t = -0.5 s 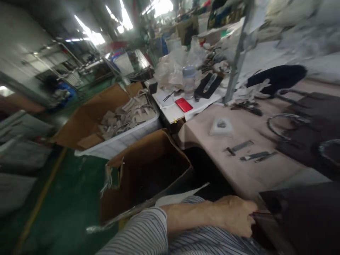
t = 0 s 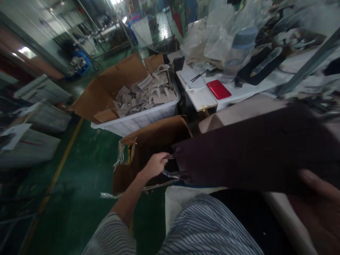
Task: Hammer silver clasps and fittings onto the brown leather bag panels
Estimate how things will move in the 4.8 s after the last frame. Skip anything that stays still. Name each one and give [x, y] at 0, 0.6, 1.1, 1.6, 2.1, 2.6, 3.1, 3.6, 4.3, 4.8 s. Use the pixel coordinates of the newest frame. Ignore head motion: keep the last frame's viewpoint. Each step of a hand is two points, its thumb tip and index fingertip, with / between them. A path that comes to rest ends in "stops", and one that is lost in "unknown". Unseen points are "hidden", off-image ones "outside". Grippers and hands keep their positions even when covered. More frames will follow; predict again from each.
brown leather bag panel with handles: [260, 152] [168, 156] hidden hidden hidden hidden hidden hidden hidden hidden
left hand: [165, 162]/[171, 160] [153, 167]/[153, 165] [212, 163]/[217, 163] outside outside unknown

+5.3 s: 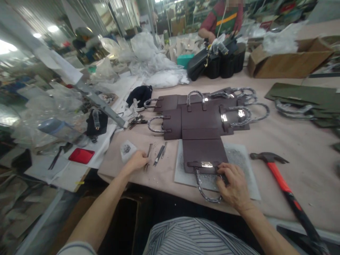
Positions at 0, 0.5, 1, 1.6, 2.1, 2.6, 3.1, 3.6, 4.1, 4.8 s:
red and black claw hammer: [286, 190] [286, 190] [286, 190] [286, 190] [286, 190] [286, 190] [286, 190] [286, 191] [286, 199] [285, 200]
two-pronged metal punch: [148, 156] [171, 157] [175, 166] [178, 161] [181, 162] [180, 162] [186, 159] [190, 159] [192, 156] [188, 155]
left hand: [150, 160]/[147, 161] [175, 159]/[172, 154] [179, 167]/[179, 165] [186, 162]/[184, 161] [187, 164]/[187, 162] [186, 163]/[186, 162] [189, 162]/[190, 161] stops
right hand: [220, 176]/[219, 175] [220, 175]/[219, 174] [219, 174]/[219, 174] [219, 175]/[218, 173] [219, 174]/[218, 173] [219, 175]/[218, 173] [219, 174]/[219, 173] [276, 182]/[285, 186] [267, 188]/[275, 194] [267, 184]/[277, 196]

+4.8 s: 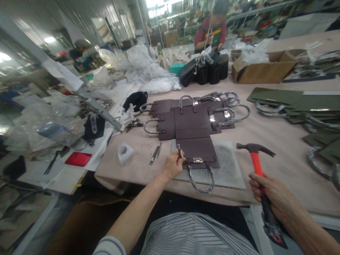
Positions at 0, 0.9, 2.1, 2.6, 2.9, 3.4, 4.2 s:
red and black claw hammer: [261, 183] [243, 178] [234, 140] [242, 151] [257, 156] [265, 174] [265, 174]
two-pronged metal punch: [180, 152] [182, 153] [184, 152] [185, 153] [185, 153] [183, 154] [170, 151]
right hand: [247, 171]/[256, 181] [229, 167]/[236, 174] [227, 147]/[233, 155] [227, 157]/[233, 166] [246, 161]/[255, 171] [232, 161]/[232, 156] [208, 165]/[213, 158]

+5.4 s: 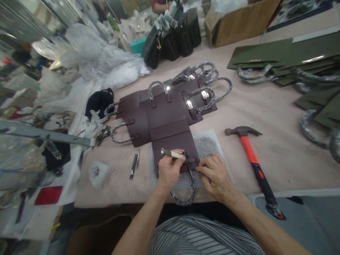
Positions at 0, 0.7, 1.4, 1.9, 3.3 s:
two-pronged metal punch: [174, 154] [176, 159] [181, 165] [184, 162] [183, 166]
left hand: [182, 157]/[182, 155] [185, 159]/[184, 157] [188, 163]/[190, 161] [189, 161]/[191, 160] [188, 163]/[192, 163]
right hand: [204, 171]/[195, 171] [204, 170]/[193, 168] [205, 170]/[193, 167] [204, 169]/[194, 167] [191, 152]/[194, 149]

